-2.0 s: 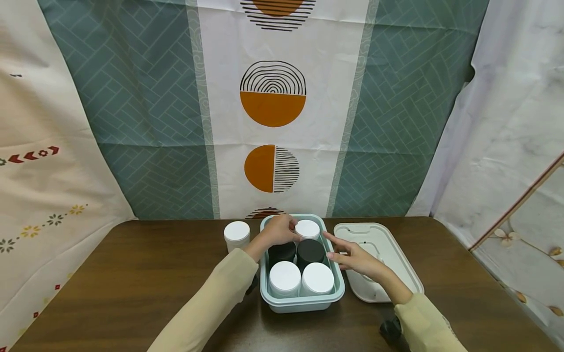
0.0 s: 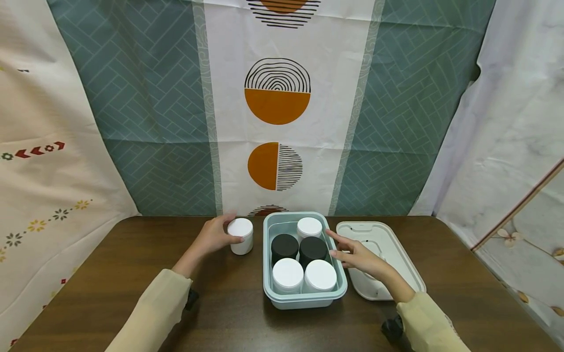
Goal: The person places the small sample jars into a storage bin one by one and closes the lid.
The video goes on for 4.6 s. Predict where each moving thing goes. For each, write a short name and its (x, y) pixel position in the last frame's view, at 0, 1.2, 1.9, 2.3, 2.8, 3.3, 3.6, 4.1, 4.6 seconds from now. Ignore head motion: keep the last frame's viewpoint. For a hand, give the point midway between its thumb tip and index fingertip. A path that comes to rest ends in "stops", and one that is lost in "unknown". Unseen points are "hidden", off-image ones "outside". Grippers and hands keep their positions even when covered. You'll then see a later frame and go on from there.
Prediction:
small white jar: (241, 236) (241, 212) (266, 203) (278, 207) (281, 216) (282, 223) (283, 225) stops
left hand: (237, 229) (234, 207) (260, 197) (273, 201) (278, 211) (279, 219) (281, 223) stops

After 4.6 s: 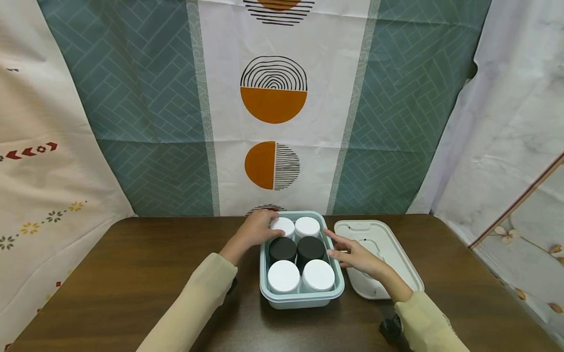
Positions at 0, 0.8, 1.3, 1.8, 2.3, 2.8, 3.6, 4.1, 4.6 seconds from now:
white plastic bin lid: (377, 257) (377, 257) (377, 257) (377, 257) (377, 257) (377, 259) (377, 259) (382, 259) (388, 245)
left hand: (279, 226) (281, 218) (296, 225) (345, 253) (373, 274) (370, 284) (369, 285) (372, 286) (375, 269)
right hand: (324, 242) (328, 242) (352, 241) (376, 243) (395, 247) (400, 253) (403, 259) (415, 261) (424, 251)

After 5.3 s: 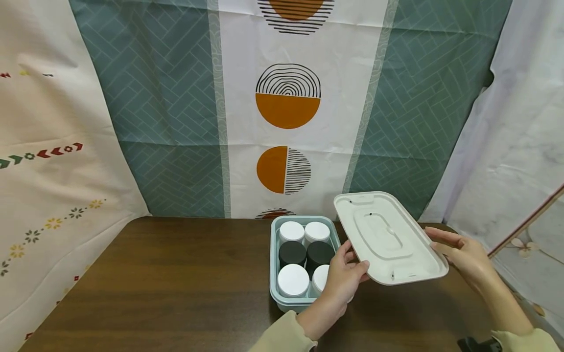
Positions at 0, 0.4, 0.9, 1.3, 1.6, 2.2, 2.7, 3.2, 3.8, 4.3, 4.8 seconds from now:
white plastic bin lid: (386, 235) (370, 226) (339, 217) (322, 214) (313, 212) (316, 186) (308, 217) (310, 237) (311, 238) (309, 243) (310, 249)
left hand: (359, 251) (339, 243) (305, 229) (285, 225) (275, 223) (271, 206) (267, 209) (271, 219) (274, 226) (275, 233) (277, 239)
right hand: (422, 236) (408, 232) (376, 222) (356, 219) (348, 217) (353, 204) (349, 211) (347, 214) (341, 223) (336, 228) (334, 233)

